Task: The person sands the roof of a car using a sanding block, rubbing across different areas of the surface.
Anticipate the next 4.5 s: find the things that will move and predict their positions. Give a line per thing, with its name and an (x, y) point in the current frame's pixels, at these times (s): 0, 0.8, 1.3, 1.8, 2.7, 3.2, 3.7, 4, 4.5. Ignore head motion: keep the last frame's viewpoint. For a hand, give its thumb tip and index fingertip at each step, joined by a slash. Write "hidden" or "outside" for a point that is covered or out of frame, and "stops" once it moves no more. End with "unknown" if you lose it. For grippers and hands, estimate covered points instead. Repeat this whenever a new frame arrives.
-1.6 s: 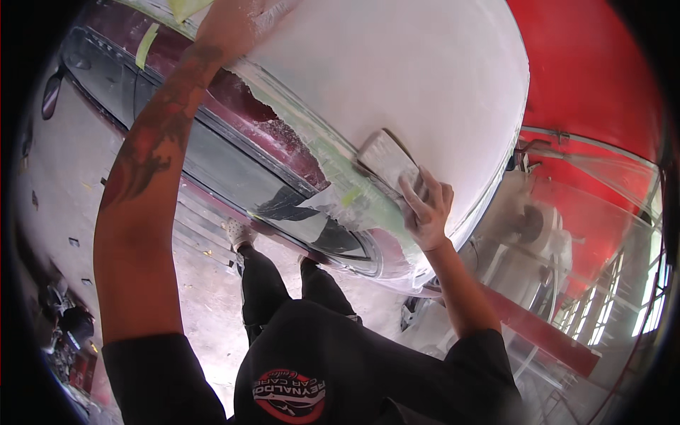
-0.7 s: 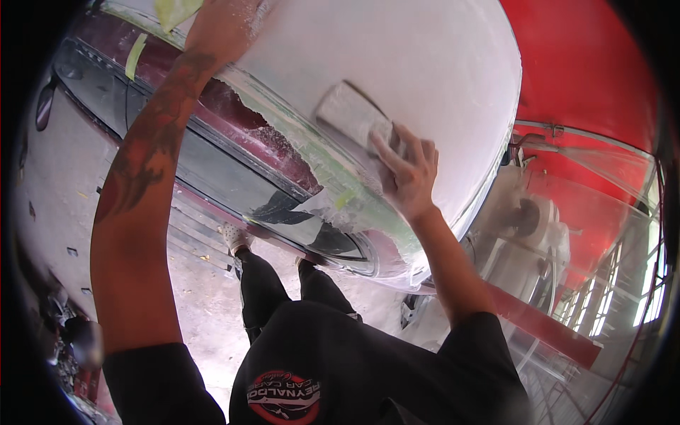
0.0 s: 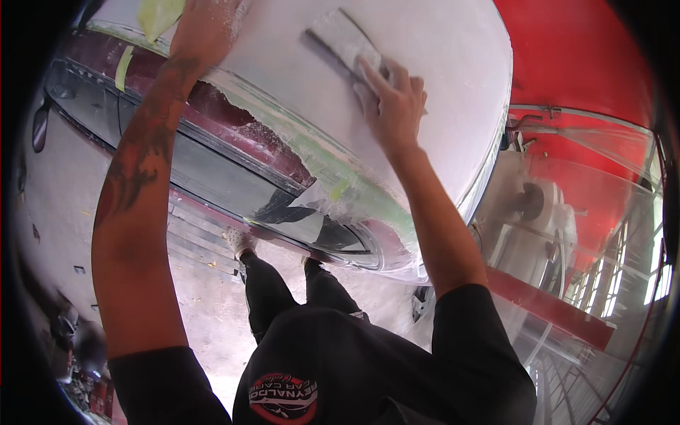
dusty gray sanding block: (359, 58) (333, 51) (342, 47) (402, 2) (357, 1) (381, 55) (376, 86) outside outside
left hand: (241, 4)/outside (240, 1)/outside outside (241, 11)/outside (236, 10)/outside (234, 14)/outside (224, 19)/outside (232, 12)/outside (234, 9)/outside
right hand: (360, 88)/(358, 64) (339, 80)/(328, 54) (349, 83)/(337, 57) (396, 22)/(395, 2) (373, 28)/(354, 4) (404, 86)/(382, 56) (396, 108)/(380, 82) (419, 11)/outside (451, 9)/outside

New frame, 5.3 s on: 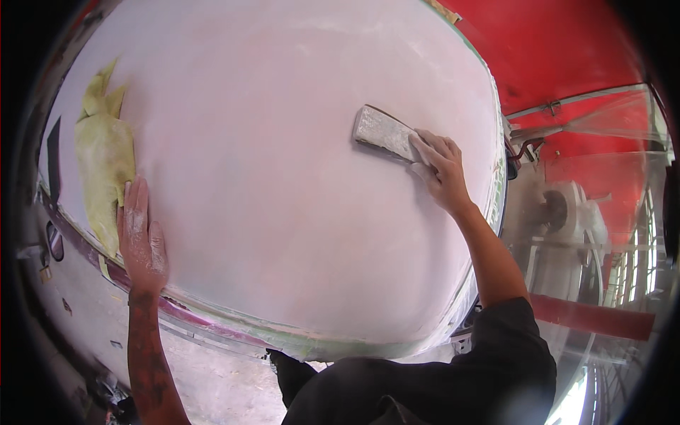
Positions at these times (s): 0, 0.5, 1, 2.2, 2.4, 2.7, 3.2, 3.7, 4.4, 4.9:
dusty gray sanding block: (402, 139) (407, 187) (392, 138) (314, 76) (326, 10) (280, 95) (270, 94) (255, 114) (306, 12) (284, 54)
left hand: (153, 222)/(144, 183) (152, 222)/(144, 185) (153, 221)/(144, 184) (163, 222)/(153, 175) (169, 216)/(160, 169) unknown
right hand: (415, 163)/(414, 135) (415, 212)/(416, 185) (398, 172)/(398, 144) (333, 101)/(320, 72) (329, 25)/(325, 9) (300, 118)/(280, 90) (295, 116)/(271, 90) (280, 133)/(258, 109) (308, 29)/(307, 12) (291, 76)/(287, 52)

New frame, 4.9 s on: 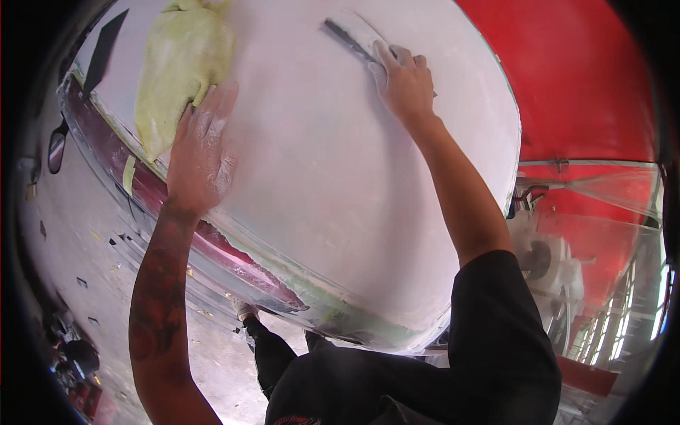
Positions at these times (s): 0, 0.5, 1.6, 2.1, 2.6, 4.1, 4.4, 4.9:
dusty gray sanding block: (375, 48) (386, 158) (452, 156) (448, 188) (499, 190) (432, 56) (497, 168) (476, 113)
left hand: (224, 140)/(234, 87) (215, 145)/(223, 96) (213, 144)/(219, 95) (205, 143)/(214, 99) (225, 142)/(227, 97) (214, 148)/(221, 98) (217, 147)/(223, 97) (218, 148)/(217, 100)
right hand: (374, 67)/(377, 47) (394, 186)/(393, 156) (451, 177)/(460, 155) (447, 205)/(458, 184) (496, 187)/(505, 182) (430, 53)/(438, 49) (495, 158)/(505, 152) (471, 103)/(482, 97)

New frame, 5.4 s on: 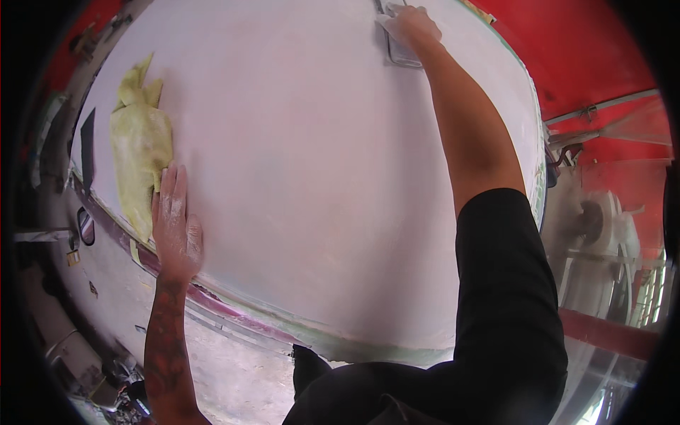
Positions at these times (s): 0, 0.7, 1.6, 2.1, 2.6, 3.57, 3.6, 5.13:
dusty gray sanding block: (397, 21) (415, 35) (476, 56) (447, 23) (413, 10) outside (345, 6) (375, 3)
left hand: (193, 216)/(180, 172) (194, 216)/(183, 173) (205, 217)/(193, 166) (202, 210)/(192, 166) (202, 215)/(188, 171) stops
right hand: (385, 20)/(394, 8) (401, 32)/(413, 18) (467, 49)/(478, 48) (439, 24)/(443, 15) (410, 16)/(410, 6) (381, 13)/(380, 8) (355, 15)/(351, 10) (399, 12)/(402, 4)

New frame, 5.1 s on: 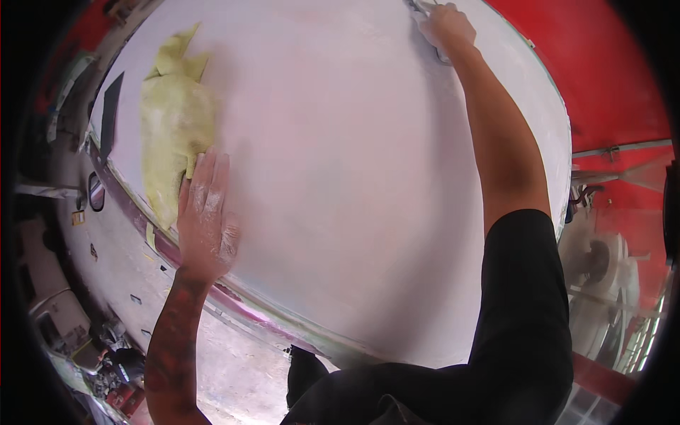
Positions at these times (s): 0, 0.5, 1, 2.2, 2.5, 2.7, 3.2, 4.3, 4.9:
dusty gray sanding block: (427, 15) (427, 19) (402, 26) (508, 60) (428, 29) (517, 62) (513, 61) (554, 175) (550, 216)
right hand: (450, 29)/(453, 21) (437, 31)/(434, 15) (422, 42)/(414, 27) (493, 54)/(495, 44) (436, 42)/(439, 31) (498, 55)/(503, 50) (500, 57)/(502, 49) (539, 169)/(547, 158) (535, 218)/(546, 210)

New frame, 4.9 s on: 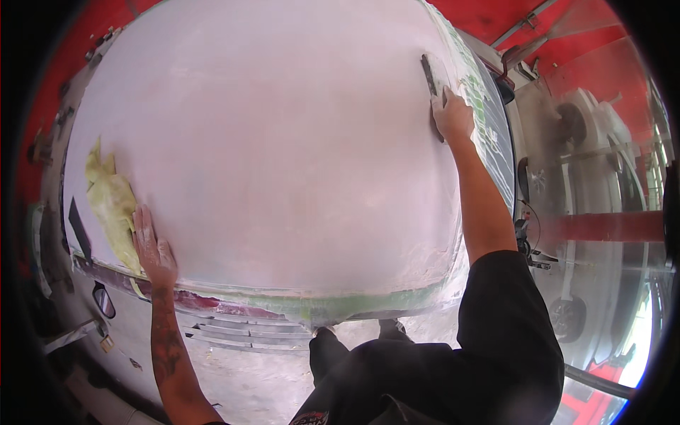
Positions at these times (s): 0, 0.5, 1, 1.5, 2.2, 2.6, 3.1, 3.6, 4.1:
dusty gray sanding block: (441, 93) (443, 91) (442, 127) (399, 190) (358, 193) (440, 194) (382, 181) (224, 167) (148, 209)
left hand: (158, 237)/(143, 209) (157, 240)/(143, 213) (158, 234)/(142, 205) (167, 226)/(148, 199) (159, 228)/(143, 201) (169, 230)/(149, 201) (130, 212)/(113, 187) (114, 219)/(99, 202) (114, 221)/(99, 205)
right hand: (426, 105)/(435, 91) (430, 99)/(440, 92) (424, 145)/(434, 127) (385, 208)/(396, 187) (348, 218)/(355, 192) (418, 200)/(431, 181) (351, 192)/(363, 166) (228, 190)/(226, 163) (161, 231)/(151, 207)

